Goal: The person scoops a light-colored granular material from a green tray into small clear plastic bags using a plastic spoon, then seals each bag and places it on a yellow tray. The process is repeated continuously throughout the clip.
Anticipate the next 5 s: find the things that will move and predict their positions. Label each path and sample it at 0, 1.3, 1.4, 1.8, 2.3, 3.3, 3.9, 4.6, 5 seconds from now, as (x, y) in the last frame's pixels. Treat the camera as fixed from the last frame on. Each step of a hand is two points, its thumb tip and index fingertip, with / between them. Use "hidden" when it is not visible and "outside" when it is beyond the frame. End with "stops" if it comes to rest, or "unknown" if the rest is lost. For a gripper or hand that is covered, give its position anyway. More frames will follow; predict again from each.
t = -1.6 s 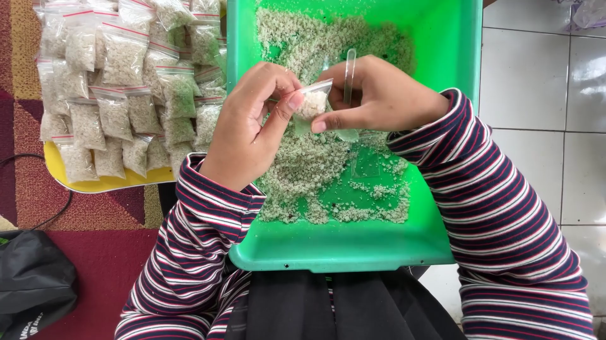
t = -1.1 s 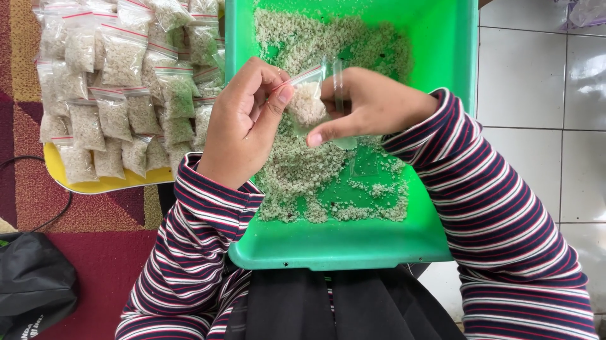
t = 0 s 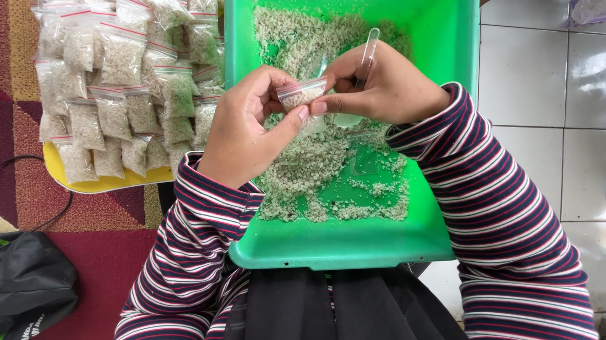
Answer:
clear plastic spoon: (360, 80) (369, 73) (368, 71) (379, 67) (385, 70) hidden hidden (409, 106) (409, 115)
small zip bag filled with granules: (305, 100) (321, 117) (320, 116) (315, 100) (320, 93) (132, 115) (122, 98) stops
left hand: (307, 108)/(299, 98) (331, 142)/(284, 144) (329, 140)/(283, 142) (323, 127)/(280, 136) (314, 110)/(282, 133) (114, 130)/(112, 128) (121, 128)/(113, 131) (243, 123)/(239, 118) (345, 196)/(343, 174)
right hand: (314, 111)/(321, 110) (314, 91)/(327, 97) (314, 90)/(328, 96) (330, 87)/(338, 89) (339, 90)/(353, 97) (151, 88)/(181, 85) (142, 82)/(174, 75) (364, 107)/(374, 118) (375, 160)/(391, 136)

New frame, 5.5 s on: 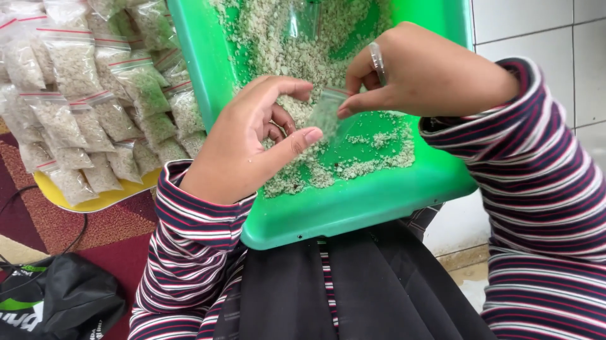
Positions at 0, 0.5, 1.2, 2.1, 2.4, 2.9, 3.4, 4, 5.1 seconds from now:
clear plastic spoon: (380, 71) (409, 70) (396, 70) (354, 79) (346, 84) (328, 88) (339, 76) (355, 68) (363, 61)
small clear zip bag: (327, 113) (336, 114) (329, 116) (301, 93) (293, 86) (295, 97) (301, 104) (298, 97) (312, 82)
left hand: (317, 129)/(314, 93) (316, 129)/(314, 131) (313, 110)/(304, 124) (314, 115)/(291, 124) (307, 104)/(292, 124) (298, 104)/(289, 124) (326, 140)/(305, 72) (295, 102)/(286, 71) (301, 104)/(292, 86)
right hand: (339, 116)/(363, 110) (355, 97)/(354, 101) (343, 100)/(350, 98) (299, 105)/(308, 99) (303, 99)/(304, 105) (297, 101)/(308, 107) (317, 87)/(341, 95) (292, 90)/(295, 92) (305, 54)/(301, 63)

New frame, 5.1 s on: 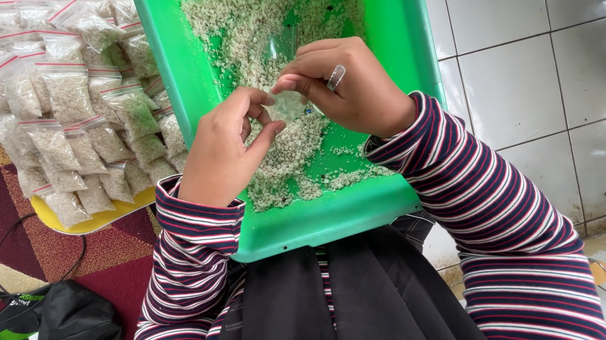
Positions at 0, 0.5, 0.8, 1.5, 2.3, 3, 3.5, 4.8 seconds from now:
clear plastic spoon: (331, 85) (333, 81) (344, 70) (329, 79) (314, 63) (300, 72) (317, 66) (284, 104)
small clear zip bag: (286, 105) (286, 100) (289, 95) (274, 135) (269, 112) (281, 119) (286, 125) (275, 129)
left hand: (282, 125)/(272, 110) (273, 118)/(274, 120) (279, 117)/(266, 119) (283, 122)/(281, 103) (282, 128)/(276, 86) (292, 133)/(288, 96) (300, 138)/(277, 88) (298, 133)/(265, 77)
right hand: (278, 82)/(277, 89) (280, 72)/(278, 88) (287, 62)/(285, 77) (283, 67)/(278, 76) (303, 59)/(310, 63) (293, 85)/(299, 91) (324, 12)/(316, 38) (287, 100)/(280, 105)

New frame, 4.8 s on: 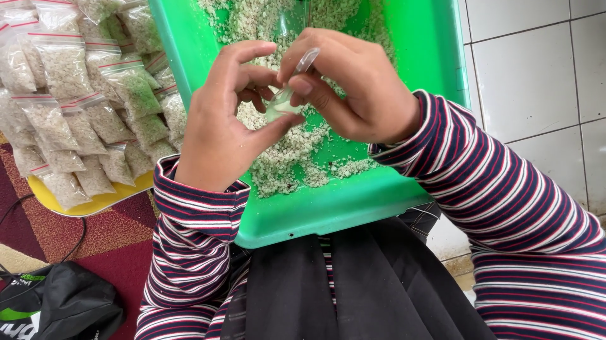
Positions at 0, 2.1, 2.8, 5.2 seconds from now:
clear plastic spoon: (294, 80) (314, 71) (300, 58) (312, 25)
small clear zip bag: (282, 110) (286, 85) (282, 87) (291, 94)
left hand: (306, 115)/(273, 52) (291, 96)/(295, 71) (284, 93)/(293, 69) (304, 105)/(302, 85)
right hand: (298, 76)/(289, 82) (301, 28)/(311, 51) (300, 20)/(299, 41) outside/(321, 11)

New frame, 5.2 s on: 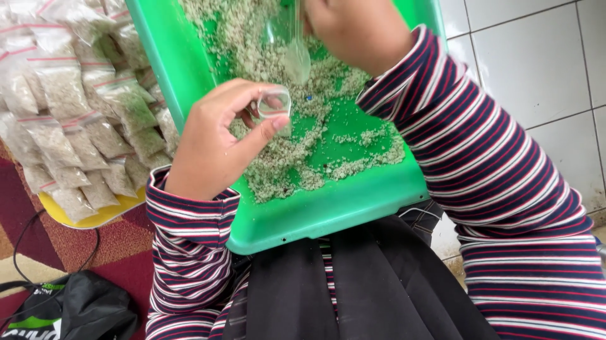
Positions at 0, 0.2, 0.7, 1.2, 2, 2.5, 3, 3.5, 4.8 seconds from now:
clear plastic spoon: (297, 33) (285, 56) (278, 83) hidden hidden (284, 36) outside (303, 54) (295, 83)
small clear zip bag: (275, 107) (281, 109) (285, 114) (277, 122) (262, 117) (275, 120) (265, 116) (257, 117) (285, 148)
left hand: (288, 117)/(287, 96) (294, 121)/(294, 96) (297, 126)/(298, 104) (282, 119)/(298, 99) (280, 130)/(284, 102) (294, 143)/(291, 90) (285, 132)/(281, 91) (282, 133)/(266, 123) (303, 176)/(307, 129)
right hand: outside/(305, 19) (274, 28)/(282, 45) (267, 66)/(273, 80) (264, 61)/(272, 79) (261, 66)/(269, 81) (279, 16)/(278, 38) outside (349, 30)/(312, 27) (274, 63)/(294, 77)

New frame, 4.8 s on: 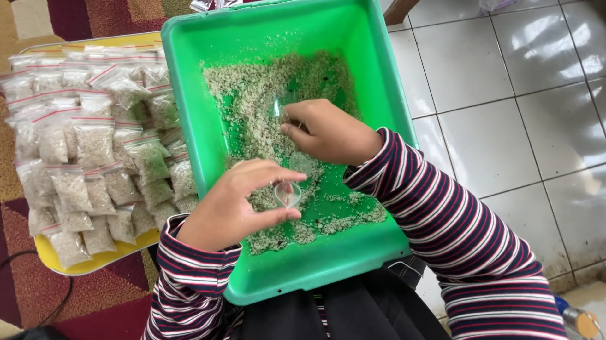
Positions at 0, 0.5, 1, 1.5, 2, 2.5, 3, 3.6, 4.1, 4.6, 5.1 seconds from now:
clear plastic spoon: (295, 144) (289, 147) (283, 150) (322, 102) (333, 120) (316, 105) (318, 100) (321, 95) (317, 146) (310, 109) (297, 156)
small clear zip bag: (287, 195) (299, 204) (300, 200) (295, 193) (292, 187) (292, 184) (269, 172) (278, 174) (280, 177) (260, 162) (262, 156)
left hand: (301, 219)/(305, 180) (308, 228)/(314, 188) (310, 225)/(313, 186) (308, 213)/(306, 175) (306, 204)/(292, 160) (306, 204)/(298, 163) (286, 186)/(275, 157) (293, 193)/(268, 135) (295, 195)/(270, 137) (268, 172)/(262, 142) (249, 157)/(245, 152)
right hand: (280, 127)/(295, 139) (278, 157)/(292, 161) (272, 144)/(283, 154) (329, 57)/(319, 77) (360, 91)/(335, 99) (340, 79)/(329, 83) (273, 137)/(282, 145) (351, 49)/(333, 66) (360, 129)/(332, 127) (316, 82)/(307, 92) (270, 151)/(265, 149)

